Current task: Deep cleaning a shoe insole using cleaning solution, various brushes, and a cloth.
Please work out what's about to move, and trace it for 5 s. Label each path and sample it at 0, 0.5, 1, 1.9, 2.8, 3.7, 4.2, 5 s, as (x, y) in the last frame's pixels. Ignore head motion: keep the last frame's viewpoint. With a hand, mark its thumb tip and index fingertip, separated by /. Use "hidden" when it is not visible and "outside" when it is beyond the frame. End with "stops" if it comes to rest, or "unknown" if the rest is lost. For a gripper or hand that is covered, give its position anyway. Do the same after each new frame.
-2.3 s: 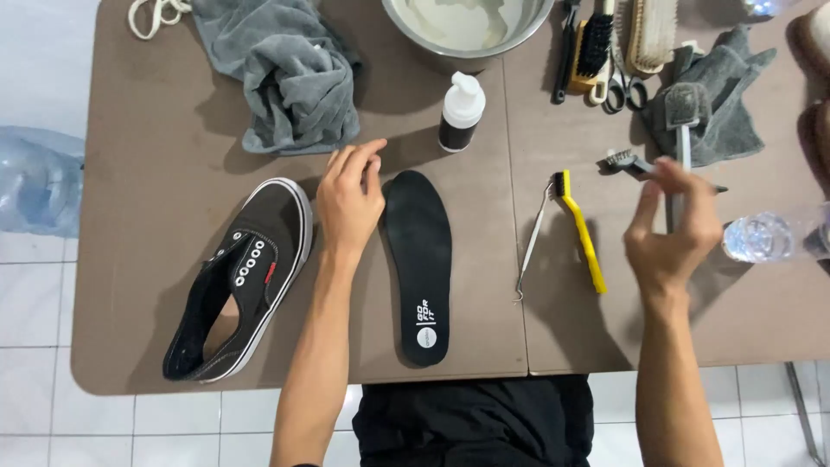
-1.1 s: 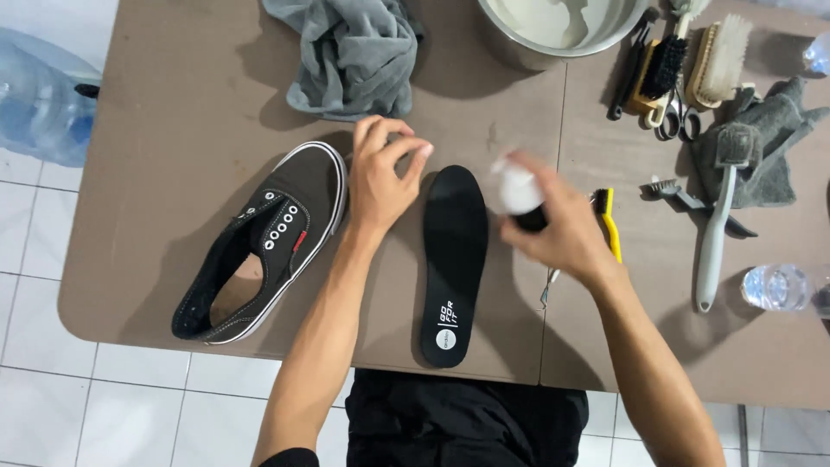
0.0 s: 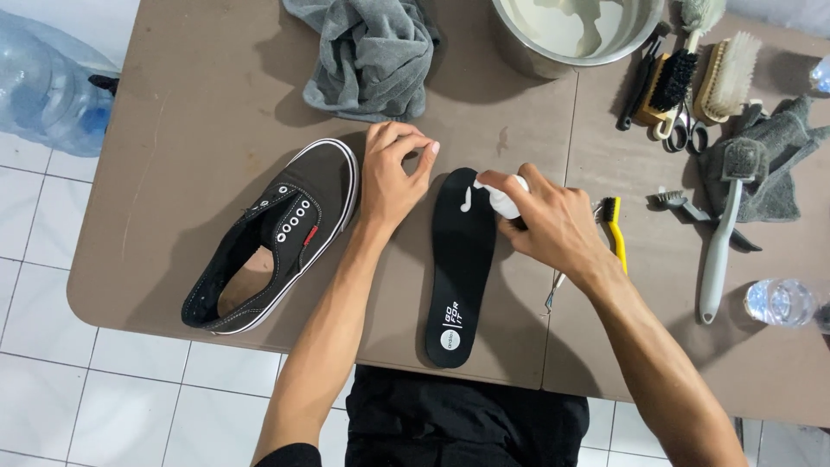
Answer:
black and white foam pump bottle: (510, 198) (510, 221) (527, 181) (548, 146) stops
long-handled grey scrub brush: (726, 223) (726, 223) (726, 223) (724, 221) (589, 221) (560, 218) (580, 210) (558, 221)
left hand: (435, 144)/(433, 148) (447, 157)/(442, 157) (450, 172)/(445, 170) (454, 172)/(445, 182) (461, 204)/(462, 193) (449, 211)/(471, 196) (453, 271)/(474, 168) (449, 274)/(482, 193)
right hand: (509, 214)/(485, 181) (514, 243)/(485, 206) (517, 207)/(515, 148) (722, 217)/(742, 205) (576, 217)/(550, 203) (552, 224)/(525, 217) (553, 205)/(539, 203) (549, 226)/(517, 216)

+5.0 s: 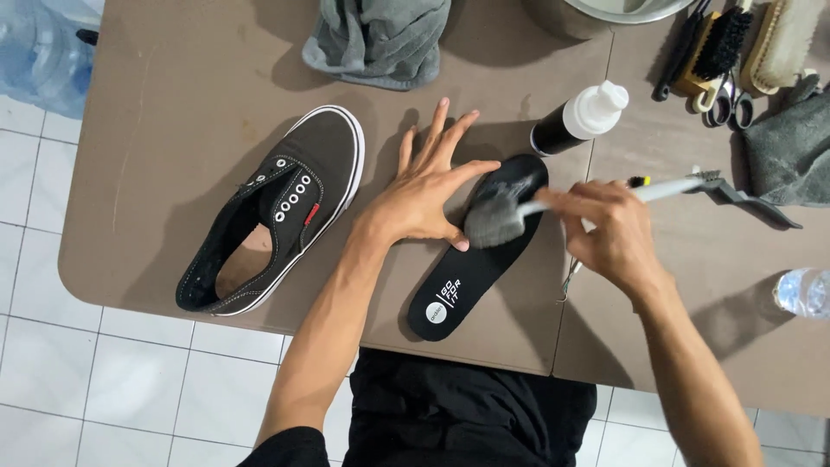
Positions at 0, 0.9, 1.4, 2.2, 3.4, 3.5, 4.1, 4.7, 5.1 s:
black shoe insole: (480, 249) (480, 249) (477, 254) (483, 255) (483, 262) (485, 264) (485, 262) (489, 264) (476, 260)
long-handled grey scrub brush: (581, 201) (657, 189) (653, 204) (645, 199) (639, 235) (676, 207) (667, 192) (690, 193) (670, 200)
left hand: (459, 255)/(498, 169) (459, 252)/(486, 197) (456, 239)/(481, 215) (485, 264)/(473, 220) (479, 265)/(483, 229) (481, 266)/(485, 228) (482, 268)/(483, 231) (484, 266)/(484, 238) (474, 238)/(493, 217)
right hand: (569, 207)/(535, 194) (641, 188)/(608, 173) (630, 201)/(606, 181) (624, 188)/(596, 184) (590, 240)/(582, 227) (605, 206)/(618, 197) (598, 222)/(600, 204) (609, 215)/(622, 193) (595, 208)/(610, 196)

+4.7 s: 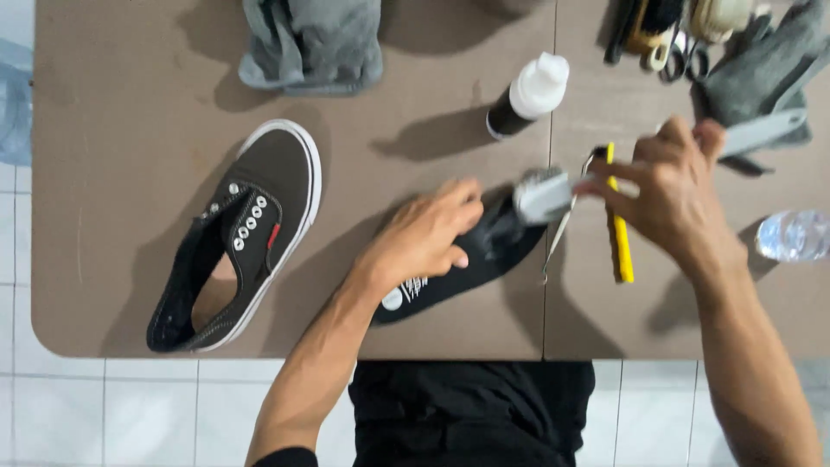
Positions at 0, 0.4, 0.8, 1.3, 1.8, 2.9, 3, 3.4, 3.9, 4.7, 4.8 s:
black shoe insole: (464, 259) (450, 258) (440, 250) (459, 251) (438, 257) (444, 249) (441, 250) (438, 254) (448, 249) (438, 244) (446, 240)
long-handled grey scrub brush: (652, 161) (633, 171) (577, 191) (620, 189) (618, 199) (580, 213) (565, 222) (527, 241) (559, 186) (540, 200) (549, 190)
left hand: (460, 262)/(455, 235) (446, 236)/(462, 212) (450, 224)/(472, 192) (482, 199)/(511, 186) (467, 186)/(532, 151) (442, 128)/(493, 113) (437, 131)/(492, 115) (423, 135)/(488, 116) (421, 132)/(483, 121) (429, 126)/(497, 123) (432, 128)/(504, 145)
right hand: (578, 194)/(588, 169) (562, 188)/(575, 174) (533, 217)/(533, 201) (577, 205)/(581, 195) (572, 193)/(567, 197) (569, 202)/(536, 192) (551, 217)/(524, 213) (512, 245)/(489, 229) (552, 179)/(527, 157) (520, 192)/(502, 180) (533, 182)/(516, 160)

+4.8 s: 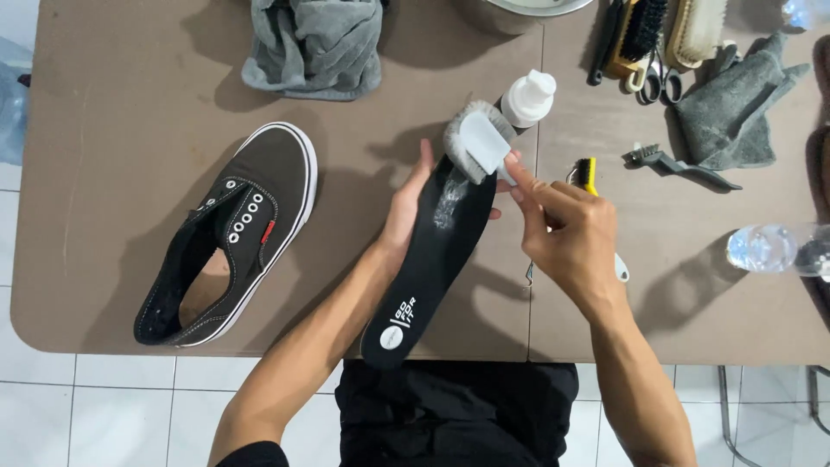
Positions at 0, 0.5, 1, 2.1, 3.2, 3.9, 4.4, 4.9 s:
black shoe insole: (438, 244) (426, 254) (412, 265) (408, 261) (408, 269) (415, 266) (398, 236) (404, 235)
long-handled grey scrub brush: (537, 197) (559, 200) (585, 181) (587, 201) (586, 212) (562, 218) outside (666, 13)
left hand: (427, 135)/(495, 154) (423, 133)/(499, 141) (443, 143)/(502, 166) (477, 143)/(496, 153) (469, 164)/(477, 194) (457, 171)/(482, 181) (423, 136)/(478, 158) (431, 136)/(483, 161)
right hand: (521, 190)/(506, 168) (554, 186)/(531, 170) (567, 154)/(546, 165) (561, 189)/(540, 193) (566, 192)/(552, 204) (538, 209)/(512, 214) outside unknown

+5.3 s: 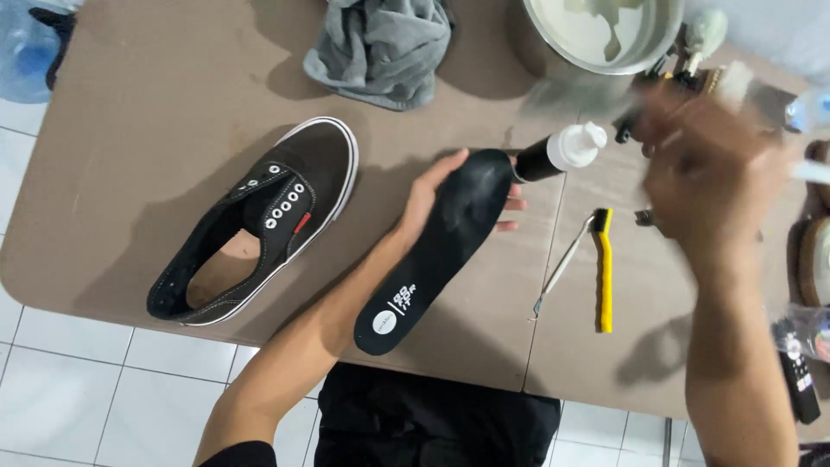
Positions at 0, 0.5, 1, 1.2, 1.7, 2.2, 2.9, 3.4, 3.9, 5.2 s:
black shoe insole: (438, 250) (438, 253) (448, 268) (449, 267) (445, 276) (444, 276) (446, 280) (453, 272) (447, 279) (432, 280)
long-handled grey scrub brush: (687, 136) (623, 205) (631, 215) (615, 219) (604, 258) (588, 270) (627, 247) (626, 238) (599, 259) (600, 271)
left hand: (464, 152)/(514, 163) (479, 155)/(521, 173) (502, 176)/(531, 199) (500, 173)/(534, 206) (512, 204)/(542, 213) (522, 197)/(535, 213) (525, 206)/(535, 218) (526, 195)/(533, 214) (515, 188)/(536, 199) (518, 192)/(513, 240)
right hand: (675, 126)/(664, 144) (597, 197)/(570, 202) (609, 210)/(585, 208) (600, 211)/(576, 214) (590, 240)/(554, 238) (577, 262)/(557, 263) (608, 233)/(577, 238) (601, 235)/(584, 243) (584, 245)/(555, 241) (584, 249)/(564, 249)

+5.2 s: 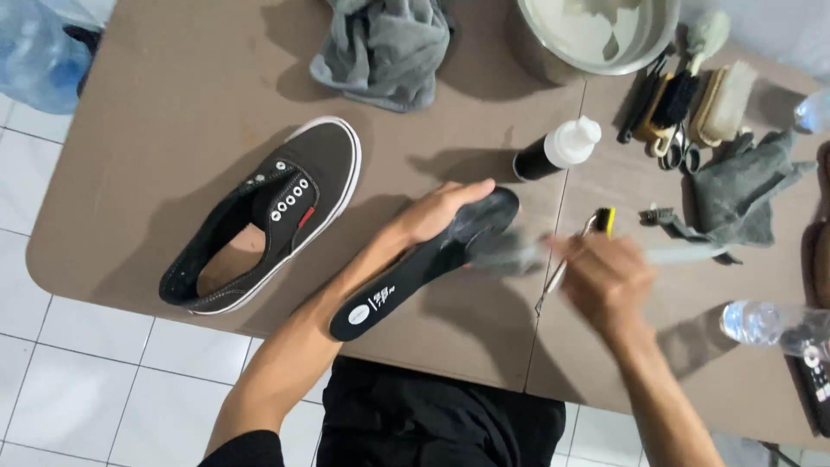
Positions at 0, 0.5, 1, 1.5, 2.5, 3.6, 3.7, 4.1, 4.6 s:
black shoe insole: (425, 263) (430, 255) (434, 263) (431, 258) (453, 267) (459, 273) stops
long-handled grey scrub brush: (593, 256) (615, 219) (583, 244) (543, 263) (572, 285) (588, 285) (595, 286) (587, 294) (588, 302)
left hand: (508, 175)/(505, 224) (508, 177)/(509, 224) (504, 181)/(519, 199) (524, 184)/(538, 196) (495, 174)/(539, 202) (500, 200)/(539, 226) (504, 201)/(542, 229) (506, 201)/(542, 227) (513, 201)/(549, 212)
right hand: (577, 234)/(558, 234) (591, 218)/(570, 221) (567, 234)/(546, 233) (544, 248)/(531, 256) (553, 270)/(537, 254) (557, 277)/(546, 264) (567, 271)/(555, 258) (559, 287)/(546, 275) (556, 292)/(545, 283)

